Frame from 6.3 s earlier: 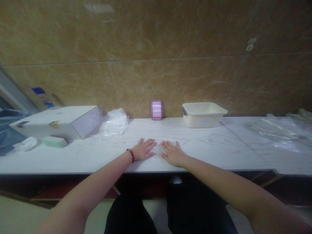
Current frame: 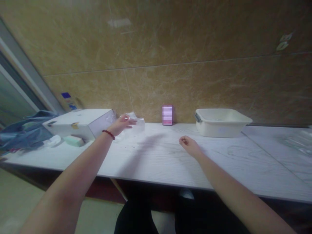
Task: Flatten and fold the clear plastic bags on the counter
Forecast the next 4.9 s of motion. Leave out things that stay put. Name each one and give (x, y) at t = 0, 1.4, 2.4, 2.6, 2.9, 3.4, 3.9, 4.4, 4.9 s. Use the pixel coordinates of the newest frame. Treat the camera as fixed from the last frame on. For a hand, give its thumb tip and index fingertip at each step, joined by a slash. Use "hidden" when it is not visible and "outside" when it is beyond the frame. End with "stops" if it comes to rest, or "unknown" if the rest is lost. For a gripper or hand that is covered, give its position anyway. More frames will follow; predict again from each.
clear plastic bag: (131, 131) (163, 155) (162, 150) (160, 148) (162, 146) (165, 142) (165, 130) (167, 136) (166, 150)
left hand: (133, 121)/(129, 121) (150, 139)/(151, 140) (157, 128)/(157, 128) (156, 128)/(156, 127) (155, 126)/(154, 125) (159, 123)/(158, 119) (159, 115)/(158, 115) (156, 143)/(158, 143) (158, 155)/(160, 154)
right hand: (180, 141)/(179, 141) (176, 145)/(178, 147) (177, 131)/(175, 131) (173, 145)/(172, 141) (177, 142)/(181, 149) (173, 129)/(174, 129) (173, 116)/(173, 116) (177, 143)/(171, 140) (178, 164)/(173, 160)

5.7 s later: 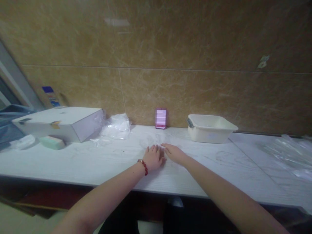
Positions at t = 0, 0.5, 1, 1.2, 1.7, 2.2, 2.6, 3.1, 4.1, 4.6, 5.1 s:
left hand: (162, 155)/(160, 147) (166, 166)/(162, 150) (166, 170)/(161, 150) (166, 170)/(161, 150) (166, 170)/(161, 149) (173, 169)/(169, 155) (182, 179)/(179, 164) (166, 137)/(166, 140) (163, 152)/(165, 153) (163, 153)/(164, 152) (144, 141)/(143, 139)
right hand: (167, 148)/(163, 145) (165, 142)/(165, 136) (152, 140)/(153, 135) (145, 141)/(144, 138) (138, 141)/(139, 135) (184, 145)/(186, 146) (181, 145)/(180, 145) (177, 150)/(176, 144) (176, 157)/(174, 150) (174, 154)/(172, 150) (173, 155)/(172, 147)

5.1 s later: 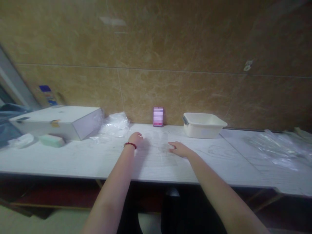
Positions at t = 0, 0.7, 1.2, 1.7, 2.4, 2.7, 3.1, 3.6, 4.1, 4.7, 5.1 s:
clear plastic bag: (154, 146) (150, 145) (152, 145) (154, 146) (155, 147) (155, 148) (156, 149) (161, 154) (158, 149) (160, 146) (159, 146)
left hand: (142, 138)/(141, 136) (140, 136)/(140, 137) (141, 135)/(143, 135) (148, 144)/(148, 142) (148, 146)/(148, 141) (146, 143)/(146, 137) (147, 168)/(151, 153) (151, 158)/(152, 158) (151, 144)/(150, 146) (152, 140)/(151, 141) (151, 139)/(150, 140)
right hand: (170, 149)/(168, 142) (144, 137)/(142, 133) (150, 138)/(148, 137) (156, 140)/(153, 140) (157, 140)/(156, 138) (166, 157)/(163, 153) (168, 162)/(167, 162) (174, 174)/(167, 155) (168, 147)/(167, 149) (169, 145)/(170, 140) (170, 144)/(166, 141)

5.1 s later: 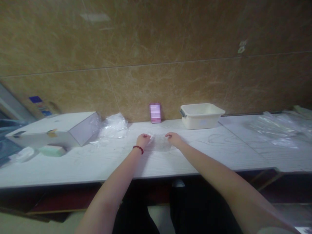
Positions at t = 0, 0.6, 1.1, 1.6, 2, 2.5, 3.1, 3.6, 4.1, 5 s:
left hand: (150, 137)/(149, 138) (147, 137)/(145, 133) (162, 148)/(162, 142) (161, 149)/(161, 142) (161, 149)/(160, 141) (156, 144)/(154, 139) (155, 140)/(155, 134) (157, 146)/(157, 137) (150, 151)/(151, 137) (164, 148)/(165, 142)
right hand: (170, 139)/(165, 137) (169, 140)/(166, 139) (170, 140)/(168, 138) (168, 138)/(167, 138) (159, 140)/(158, 137) (159, 142)/(161, 135) (159, 142)/(161, 136) (159, 144)/(161, 135) (170, 149)/(167, 135) (170, 145)/(170, 145)

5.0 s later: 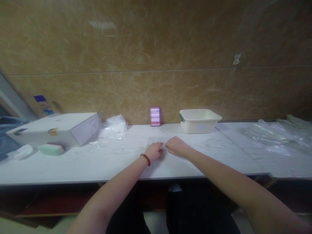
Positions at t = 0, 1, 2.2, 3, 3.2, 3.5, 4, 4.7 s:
clear plastic bag: (158, 145) (159, 134) (157, 143) (156, 143) (158, 143) (157, 145) (159, 144) (158, 141)
left hand: (162, 150)/(164, 144) (152, 129)/(156, 128) (151, 141)/(154, 137) (151, 141)/(154, 138) (151, 141)/(154, 138) (151, 141)/(154, 137) (149, 140)/(154, 135) (150, 134)/(156, 137)
right hand: (168, 148)/(168, 148) (171, 124)/(163, 129) (163, 141)/(162, 139) (163, 141)/(162, 140) (163, 141)/(162, 139) (164, 139)/(162, 137) (165, 139)/(164, 138) (166, 139)/(167, 138)

